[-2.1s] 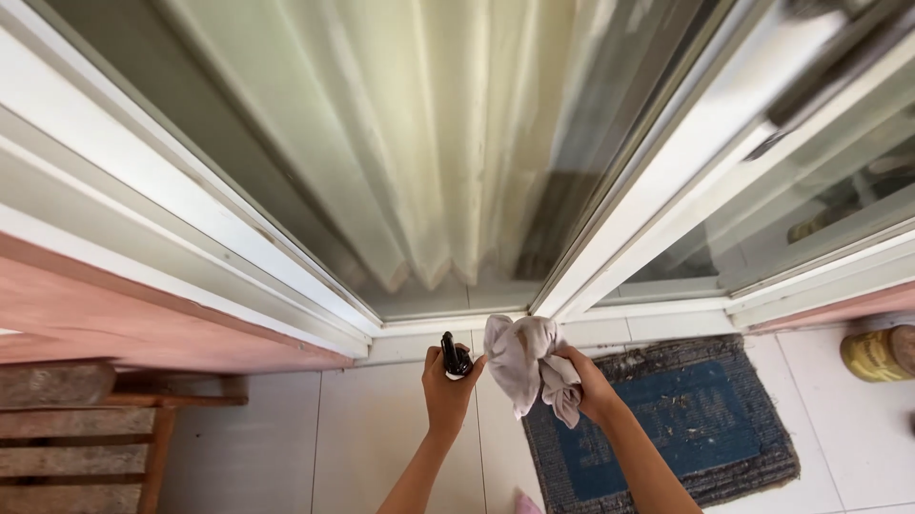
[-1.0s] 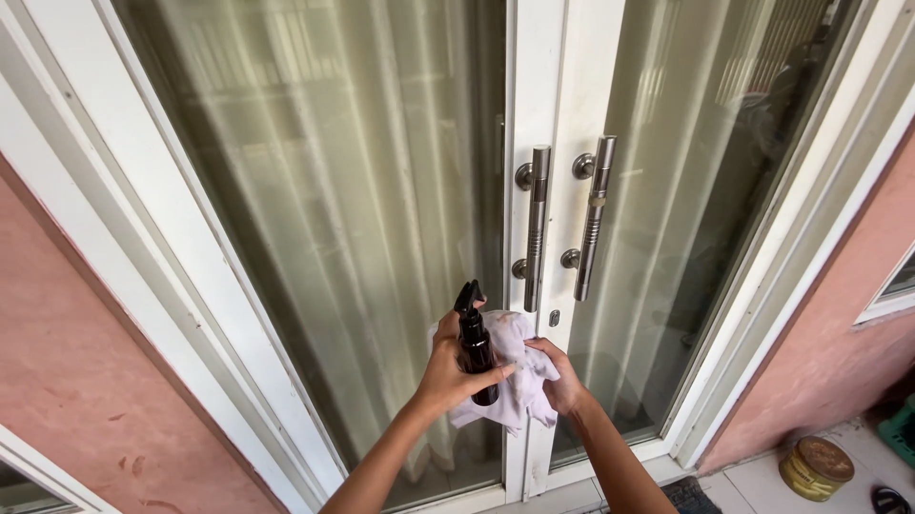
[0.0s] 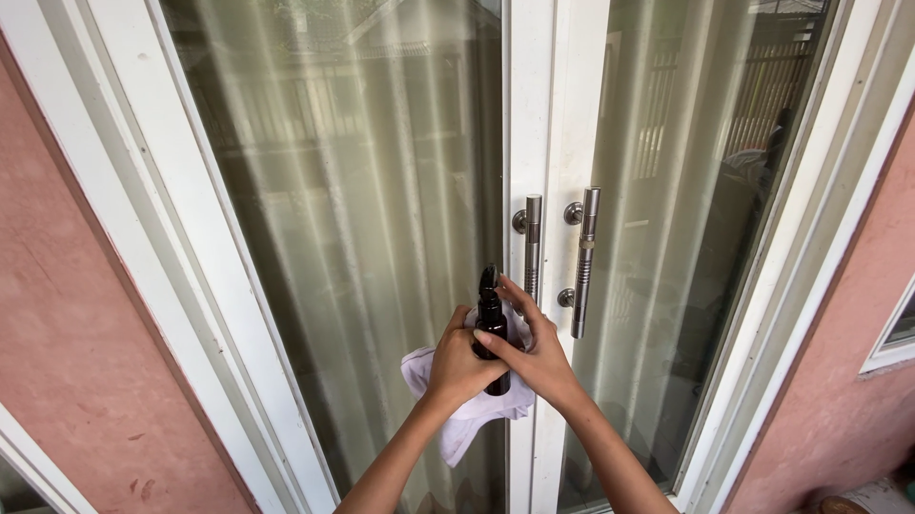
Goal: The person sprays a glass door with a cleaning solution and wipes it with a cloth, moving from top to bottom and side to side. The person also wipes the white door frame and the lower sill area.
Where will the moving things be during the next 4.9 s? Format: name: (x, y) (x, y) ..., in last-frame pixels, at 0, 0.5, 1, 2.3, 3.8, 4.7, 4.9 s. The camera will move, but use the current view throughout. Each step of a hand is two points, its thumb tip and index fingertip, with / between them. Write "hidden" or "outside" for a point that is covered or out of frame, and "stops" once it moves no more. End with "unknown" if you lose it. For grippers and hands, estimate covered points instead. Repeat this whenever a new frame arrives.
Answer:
dark spray bottle: (492, 331) (502, 330) (513, 303) outside (266, 129) (358, 309) (373, 337)
pale lilac cloth: (469, 404) (475, 412) (484, 401) (167, 179) (290, 327) (356, 472) outside
left hand: (514, 357)/(496, 356) (520, 360)/(501, 352) (525, 374)/(498, 354) (200, 70)/(155, 58) (310, 235)/(268, 233) (384, 394)/(336, 379) (385, 445)/(337, 419)
right hand: (478, 341)/(501, 281) (481, 329)/(499, 288) (503, 313)/(501, 268) outside (236, 89)/(249, 86) (332, 296)/(331, 271) (353, 328)/(350, 304)

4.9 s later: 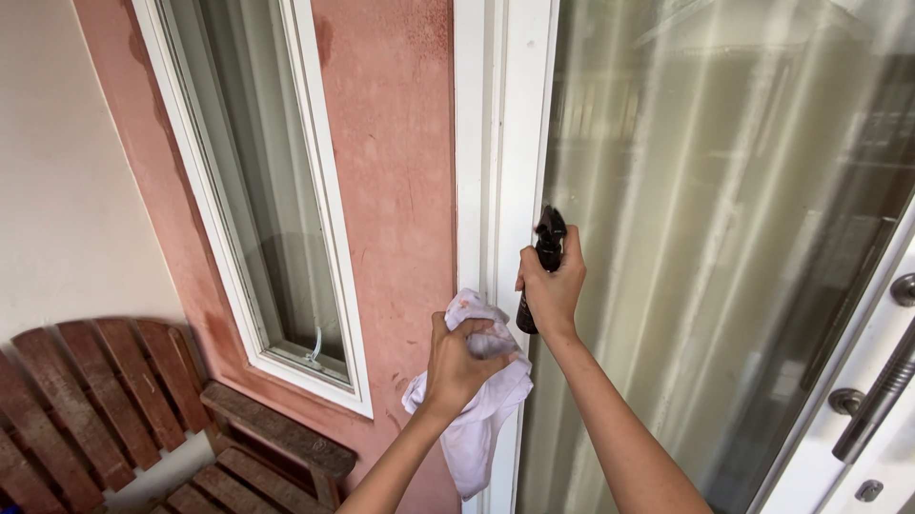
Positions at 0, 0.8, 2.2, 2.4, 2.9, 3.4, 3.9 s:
dark spray bottle: (540, 268) (528, 393) (501, 446) (477, 408) (444, 398) (432, 386) (401, 355)
pale lilac cloth: (475, 400) (428, 441) (410, 457) (418, 445) (455, 464) (459, 435) (511, 363)
left hand: (514, 361)/(490, 327) (460, 411)/(442, 382) (433, 447)/(420, 412) (457, 454)/(439, 408) (463, 443)/(462, 420) (447, 436)/(464, 404) (421, 400)/(429, 380)
right hand: (529, 255)/(535, 237) (518, 381)/(522, 376) (488, 437)/(502, 422) (463, 387)/(477, 373) (427, 396)/(435, 358) (473, 444)/(481, 386) (541, 345)/(531, 338)

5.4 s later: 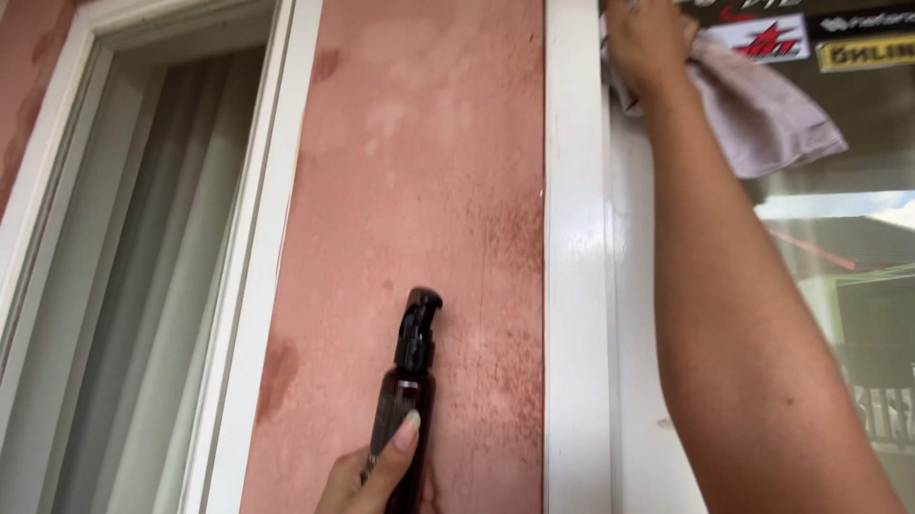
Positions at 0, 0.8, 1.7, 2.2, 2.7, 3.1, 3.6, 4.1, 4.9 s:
dark spray bottle: (405, 407) (406, 371) (481, 394) (450, 371) (447, 296) (435, 290) (420, 341) (433, 363) (451, 350)
pale lilac cloth: (741, 103) (737, 303) (741, 472) (732, 90) (713, 177) (696, 259) outside outside outside
left hand: (406, 433)/(425, 498) (419, 383)/(448, 450) (500, 414)/(523, 489) (466, 361)/(484, 439) (454, 300)/(490, 392) (450, 292)/(480, 368) (433, 347)/(467, 414) (447, 373)/(480, 436) (463, 363)/(493, 431)
right hand: outside/(621, 4) (615, 224)/(634, 193) (580, 372)/(603, 308) outside unknown

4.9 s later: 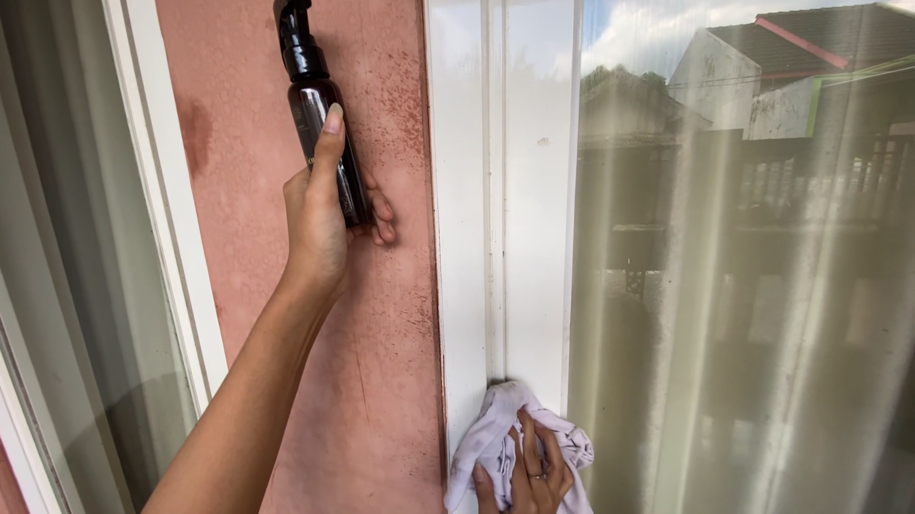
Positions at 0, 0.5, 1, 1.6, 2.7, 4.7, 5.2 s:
dark spray bottle: (323, 114) (337, 108) (306, 46) outside (384, 237) (360, 95) (342, 85)
pale lilac cloth: (515, 447) (547, 317) outside outside (513, 399) (536, 70) (535, 102)
left hand: (329, 120)/(373, 181) (345, 114)/(385, 177) (312, 34)/(366, 123) outside/(368, 75) (399, 251)/(415, 296) (369, 92)/(409, 158) (351, 81)/(385, 146)
right hand: (474, 466)/(505, 426) (490, 283)/(504, 256) outside outside (462, 397)/(502, 357) (478, 46)/(513, 4) (475, 54)/(506, 16)

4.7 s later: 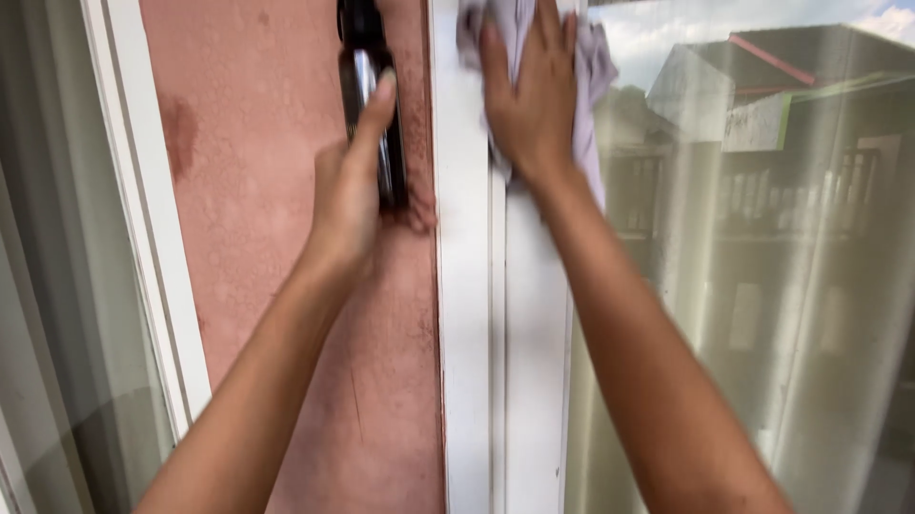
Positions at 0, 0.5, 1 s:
dark spray bottle: (372, 97) (348, 84) (340, 267)
pale lilac cloth: (550, 71) (547, 106) (495, 388)
left hand: (385, 94)/(422, 168) (361, 80)/(393, 153) (358, 279)/(383, 326)
right hand: (492, 43)/outside (487, 51)/(518, 11) (448, 397)/(489, 349)

